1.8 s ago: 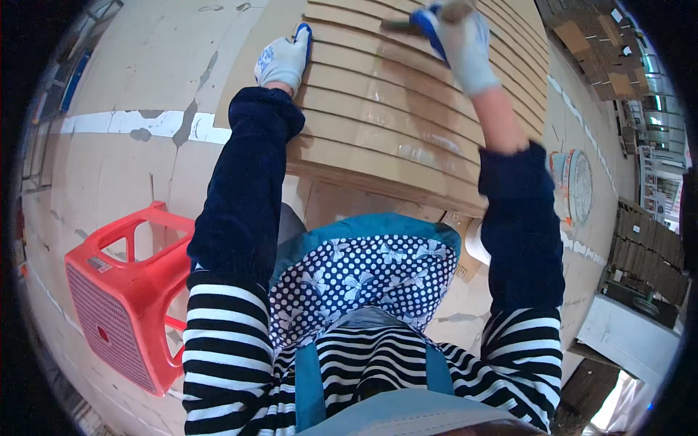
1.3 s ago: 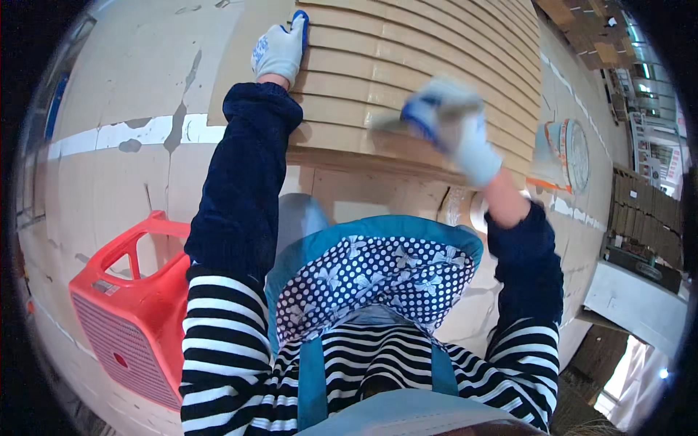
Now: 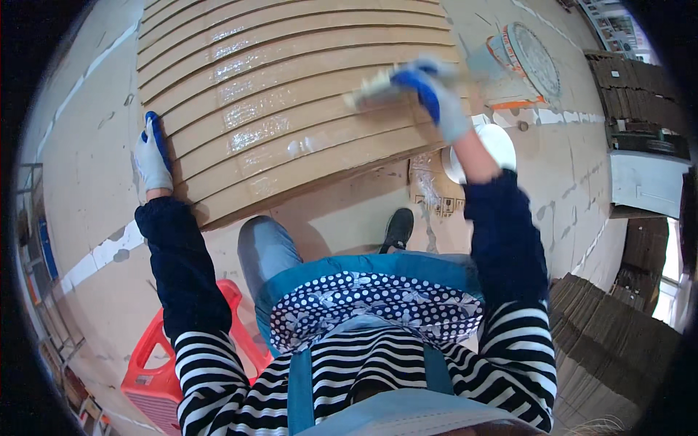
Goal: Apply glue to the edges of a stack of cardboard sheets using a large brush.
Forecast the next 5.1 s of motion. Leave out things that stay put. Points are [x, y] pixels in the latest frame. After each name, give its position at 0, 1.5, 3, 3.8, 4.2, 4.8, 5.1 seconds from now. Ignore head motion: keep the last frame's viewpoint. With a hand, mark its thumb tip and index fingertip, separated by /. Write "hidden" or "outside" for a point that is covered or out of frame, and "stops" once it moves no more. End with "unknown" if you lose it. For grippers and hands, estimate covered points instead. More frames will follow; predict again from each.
large glue brush: [387, 89] [401, 74] [327, 165] [275, 112] [245, 37] [361, 75] outside
left hand: [157, 114]/[160, 117] [156, 115]/[160, 121] [166, 99]/[168, 117] [172, 95]/[172, 115] [171, 101]/[171, 122] stops
right hand: [411, 77]/[405, 65] [418, 55]/[403, 43] [340, 180]/[336, 168] [280, 146]/[273, 134] [258, 32]/[261, 25] [365, 57]/[359, 52] outside

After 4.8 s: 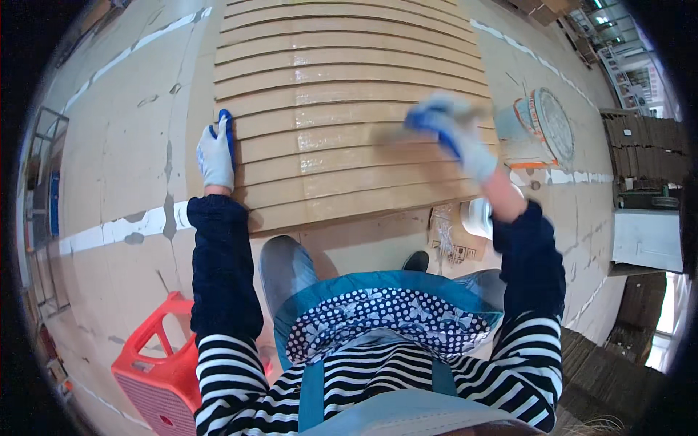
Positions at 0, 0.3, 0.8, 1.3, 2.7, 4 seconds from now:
large glue brush: [412, 132] [412, 16] [446, 187] [440, 175] [467, 237] [461, 234]
left hand: [225, 116]/[222, 132] [226, 113]/[223, 126] [221, 114]/[221, 132] [217, 113]/[212, 117] [212, 110]/[212, 113] [211, 176]/[200, 156]
right hand: [420, 118]/[415, 112] [423, 0]/outside [464, 177]/[455, 158] [466, 162]/[451, 163] [481, 230]/[478, 230] [490, 158]/[479, 156]

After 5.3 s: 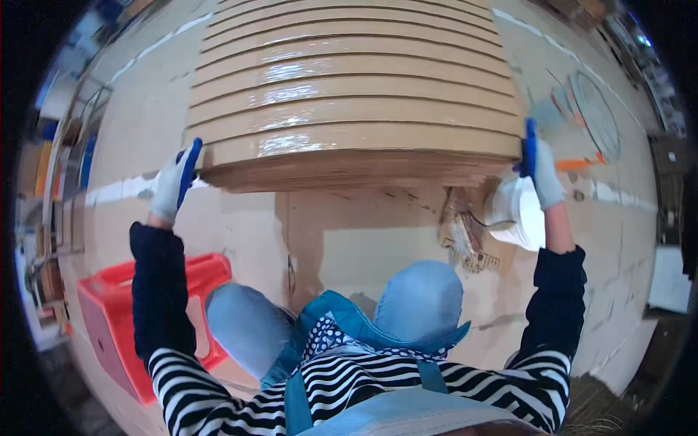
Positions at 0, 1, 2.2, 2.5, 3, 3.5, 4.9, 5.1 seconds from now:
fanned stack of cardboard sheets: [351, 74] [357, 69] [362, 77] [355, 86] [364, 92] [359, 84] stops
left hand: [189, 163]/[193, 146] [167, 130]/[169, 125] [174, 123]/[183, 128] [186, 147]/[191, 162] [175, 147]/[167, 133] [176, 135]/[181, 142] [181, 130]/[180, 125] [167, 126]/[167, 121]
right hand: [530, 123]/[519, 149] [522, 114]/[519, 121] [523, 117]/[516, 120] [516, 148]/[519, 150] [531, 131]/[526, 131] [537, 125]/[527, 128] [516, 119]/[519, 124] [525, 116]/[516, 129]

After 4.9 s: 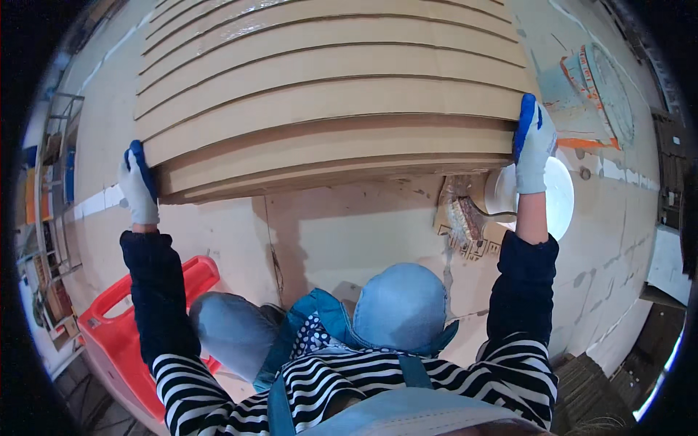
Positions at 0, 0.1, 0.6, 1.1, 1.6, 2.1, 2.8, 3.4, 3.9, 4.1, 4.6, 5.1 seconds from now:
fanned stack of cardboard sheets: [329, 57] [323, 58] [315, 55] [309, 48] [318, 49] [326, 46] [319, 56] [326, 68] [316, 76] [320, 70] [326, 83] [321, 59]
left hand: [134, 148]/[134, 140] [118, 149]/[120, 140] [153, 106]/[152, 120] [151, 87]/[152, 88] [151, 89]/[156, 88] [152, 74]/[157, 74] [158, 182]/[154, 177] [135, 159]/[133, 147] [133, 156]/[142, 162] [152, 167]/[159, 173] [125, 166]/[128, 154] [137, 143]/[138, 140]
right hand: [527, 99]/[528, 104] [537, 94]/[525, 107] [511, 47]/[509, 71] [510, 23]/[499, 35] [508, 31]/[509, 49] [500, 20]/[511, 25] [515, 135]/[514, 113] [537, 107]/[529, 102] [539, 102]/[530, 103] [519, 134]/[530, 129] [536, 122]/[530, 120] [526, 96]/[523, 106]

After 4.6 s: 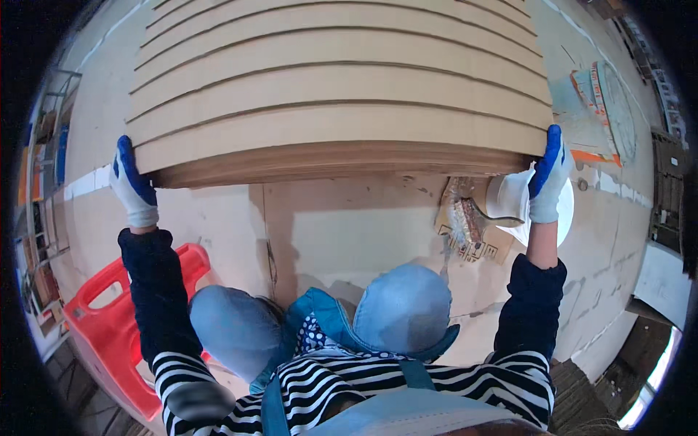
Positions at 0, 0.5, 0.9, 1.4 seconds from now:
fanned stack of cardboard sheets: [340, 68] [336, 44] [340, 56] [341, 60]
left hand: [118, 144]/[123, 131] [133, 120]/[134, 116] [136, 147]/[142, 152] [134, 132]/[138, 126]
right hand: [550, 130]/[543, 127] [542, 104]/[536, 112] [537, 127]/[541, 137] [536, 111]/[534, 121]

